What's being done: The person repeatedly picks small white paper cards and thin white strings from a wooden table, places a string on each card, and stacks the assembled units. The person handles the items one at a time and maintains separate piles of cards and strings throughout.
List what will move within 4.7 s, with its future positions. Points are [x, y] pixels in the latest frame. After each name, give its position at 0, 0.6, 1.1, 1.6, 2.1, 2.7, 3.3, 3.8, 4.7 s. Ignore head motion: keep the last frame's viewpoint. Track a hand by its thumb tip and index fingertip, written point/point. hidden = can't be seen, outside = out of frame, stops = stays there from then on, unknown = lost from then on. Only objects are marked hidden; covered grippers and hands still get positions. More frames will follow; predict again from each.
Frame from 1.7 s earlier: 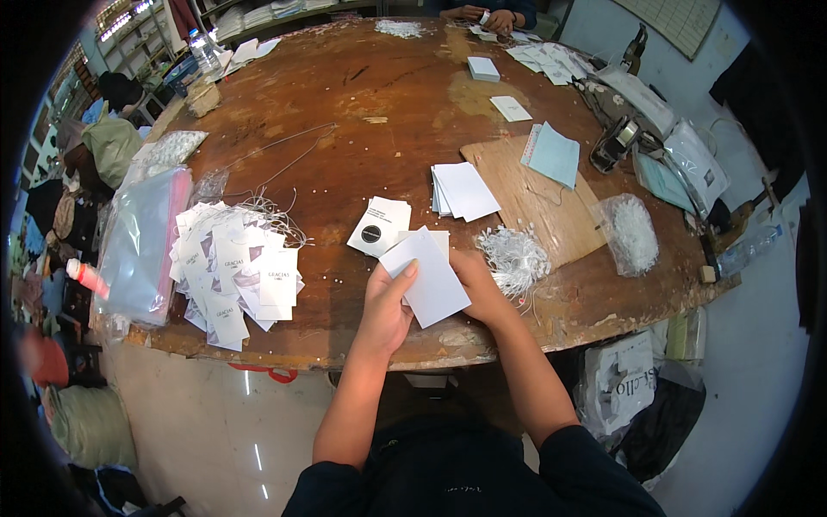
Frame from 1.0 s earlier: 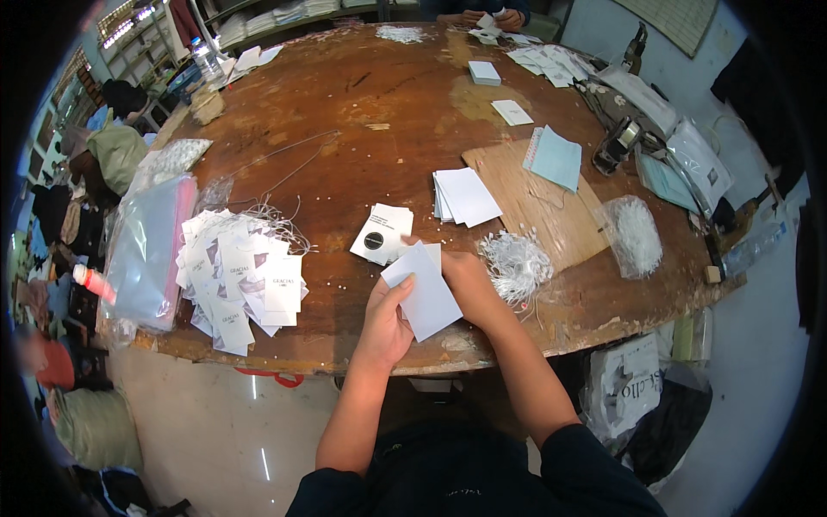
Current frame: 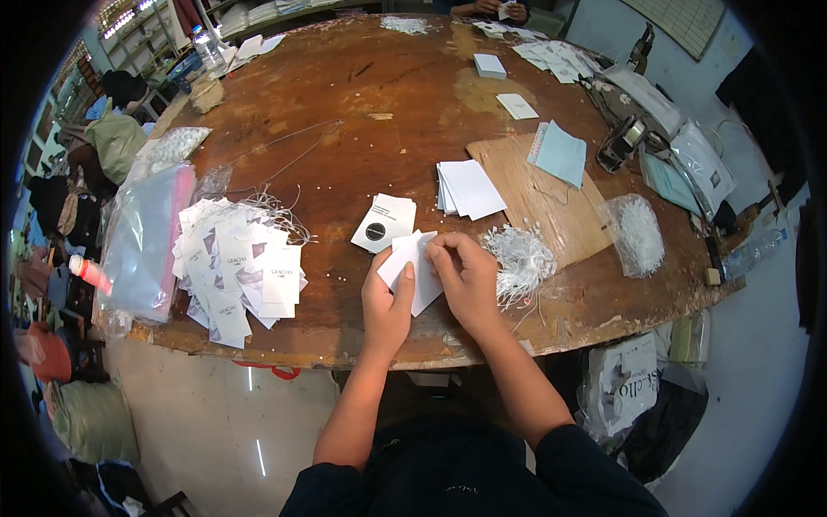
pair of white paper tags: [413, 269] [417, 254] [289, 251] [282, 275] stops
printed card with black circle: [380, 226] [380, 226] [380, 226] [383, 225] [382, 224] [359, 223] [376, 236] [375, 234] [365, 233]
blank white card: [473, 189] [473, 189] [473, 189] [468, 185] [469, 185] [468, 186] [456, 179] [404, 253] [397, 258]
left hand: [408, 266]/[402, 247] [418, 282]/[425, 262] [306, 276]/[304, 252] [385, 243]/[359, 223] [387, 243]/[363, 223] [346, 229]/[336, 211] [373, 249]/[367, 215] [366, 241]/[381, 218] [376, 246]/[367, 224]
right hand: [431, 249]/[432, 244] [437, 250]/[431, 255] [477, 193]/[483, 200] [468, 212]/[490, 195] [469, 215]/[485, 199] [476, 207]/[486, 187] [463, 223]/[472, 196] [414, 296]/[414, 254] [504, 237]/[512, 224]

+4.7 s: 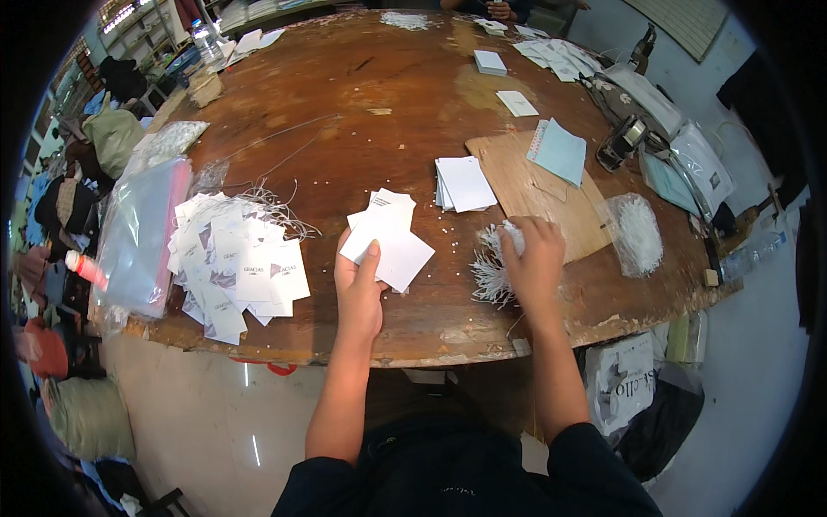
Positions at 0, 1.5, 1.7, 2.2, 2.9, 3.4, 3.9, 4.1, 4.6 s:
printed card with black circle: [362, 229] [367, 234] [358, 234] [428, 247] [397, 236] [383, 243] [387, 258] [396, 269] [339, 259]
blank white card: [394, 255] [401, 261] [391, 263] [421, 286] [399, 275] [400, 274] [400, 278] [400, 274] [353, 252]
thin white string: hidden [523, 210] [457, 252] [421, 230] [441, 260] [417, 239] [411, 239] [408, 241] hidden
left hand: [373, 242]/[364, 219] [381, 249]/[374, 224] [370, 250]/[364, 225] [401, 274]/[405, 241] [384, 259]/[380, 235] [389, 265]/[386, 241] [398, 272]/[391, 246] [401, 274]/[401, 248] [348, 284]/[361, 266]
right hand: [503, 234]/[511, 221] [530, 185]/[527, 178] [474, 220]/[473, 219] [422, 233]/[415, 207] [467, 217]/[474, 228] [414, 241]/[415, 241] [406, 242]/[412, 242] [411, 241]/[412, 244] [455, 194]/[459, 206]

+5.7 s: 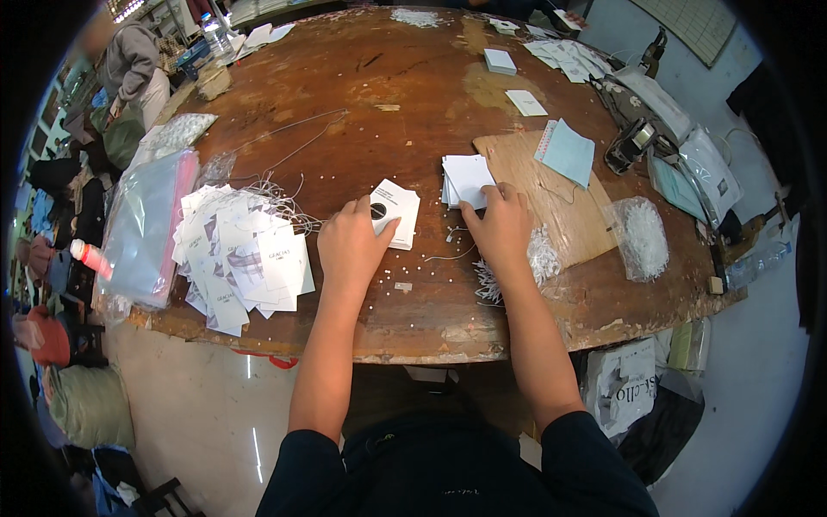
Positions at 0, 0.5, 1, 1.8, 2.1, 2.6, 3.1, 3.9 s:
printed card with black circle: [386, 206] [386, 198] [368, 194] [381, 177] [378, 178] [374, 180] [339, 214] [371, 248]
blank white card: [469, 178] [470, 178] [467, 171] [396, 206] [395, 209] [393, 210] [360, 247] [373, 280]
thin white string: [450, 256] [450, 256] [450, 256] hidden hidden hidden [447, 257] [428, 269]
left hand: [392, 219]/[367, 204] [390, 210]/[363, 187] [353, 197]/[362, 182] [371, 198]/[381, 183] [376, 201]/[380, 185] [376, 200]/[380, 184] [346, 238]/[344, 220] [371, 271]/[368, 247]
right hand: [465, 205]/[486, 196] [470, 203]/[484, 194] [466, 201]/[480, 188] [406, 253]/[407, 215] [404, 253]/[406, 214] [404, 253]/[406, 215] [463, 235]/[461, 226] [427, 251]/[418, 244]

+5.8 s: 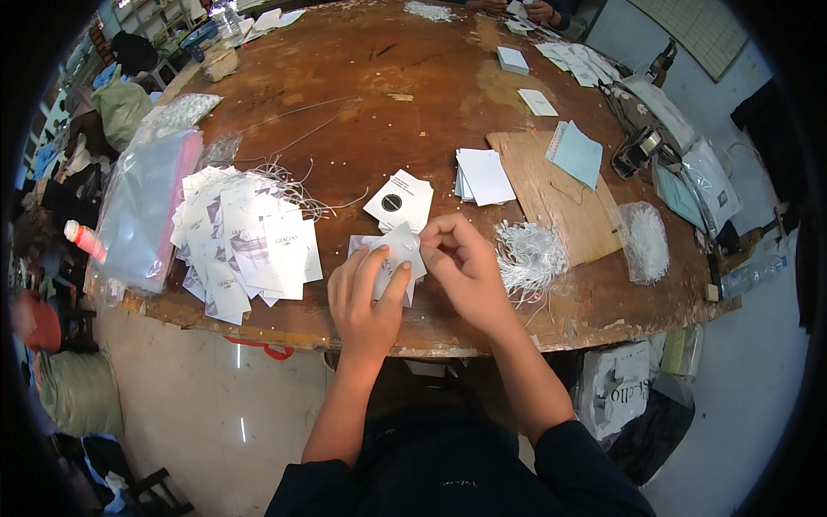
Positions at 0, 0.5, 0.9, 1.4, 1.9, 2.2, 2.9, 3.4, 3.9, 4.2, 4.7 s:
printed card with black circle: [398, 256] [267, 224] stops
blank white card: [375, 249] [283, 228] hidden hidden hidden hidden hidden hidden hidden hidden hidden
printed card with black circle: [395, 200] [395, 200] [399, 194] [399, 191] [339, 183] [362, 183] [394, 227] [385, 197] stops
blank white card: [486, 176] [486, 176] [479, 168] [479, 169] [478, 167] [469, 160] [415, 213] [409, 225] stops
left hand: [398, 276]/[407, 262] [282, 241]/[277, 213] [398, 211]/[377, 191] [403, 210]/[380, 189] [354, 194]/[347, 181] [381, 200]/[377, 192] [371, 221]/[401, 195] [397, 214]/[402, 198] stops
right hand: [419, 251]/[425, 240] [479, 168]/[489, 165] [475, 186]/[500, 176] [472, 192]/[491, 187] [475, 191]/[491, 181] [466, 194]/[482, 174] [423, 256]/[430, 215] [417, 262]/[422, 222] stops

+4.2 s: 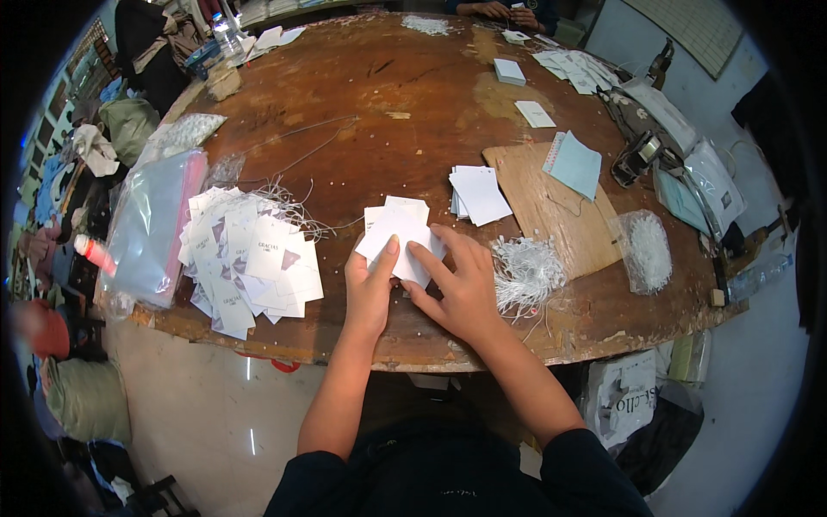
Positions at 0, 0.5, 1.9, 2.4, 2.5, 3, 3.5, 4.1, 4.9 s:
printed card with black circle: [377, 218] [377, 219] [395, 224] [396, 225] [395, 224] [391, 224] [394, 223] [404, 247] [418, 259]
blank white card: [402, 248] [402, 249] [418, 257] [418, 258] [417, 256] [413, 256] [414, 254] [423, 263] [422, 257]
thin white string: hidden hidden [546, 235] [507, 261] [499, 265] [453, 302] [424, 334] [430, 229] [438, 258]
left hand: [390, 237]/[394, 225] [390, 236]/[395, 224] [405, 244]/[402, 229] [404, 244]/[400, 229] [405, 246]/[401, 230] [399, 242]/[400, 230] [401, 242]/[402, 230] [415, 252]/[415, 239] [420, 265]/[417, 242]
right hand: [411, 285]/[416, 246] [411, 284]/[415, 245] [548, 220]/[555, 206] [510, 251]/[515, 243] [507, 259]/[510, 254] [445, 320]/[444, 319] [437, 319]/[436, 315] [430, 232]/[442, 233] [440, 233]/[452, 236]

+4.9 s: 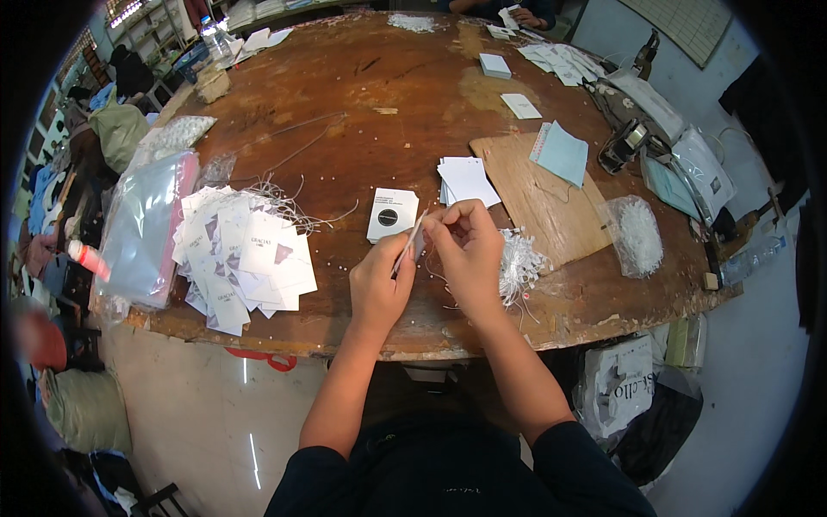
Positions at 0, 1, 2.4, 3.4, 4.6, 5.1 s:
printed card with black circle: [408, 243] [263, 250] stops
printed card with black circle: [390, 215] [390, 215] [360, 207] [367, 202] stops
blank white card: [469, 181] [463, 178] [470, 176] [393, 223] [384, 233] [387, 236]
left hand: [411, 254]/[408, 230] [330, 228]/[296, 213] [357, 211]/[351, 200] [353, 219]/[360, 197] [371, 224]/[356, 201] [374, 227]/[357, 202]
right hand: [430, 221]/[442, 223] [459, 199]/[482, 189] [467, 202]/[478, 186] [400, 269]/[408, 229] [432, 272]/[443, 237] [524, 229]/[527, 219]

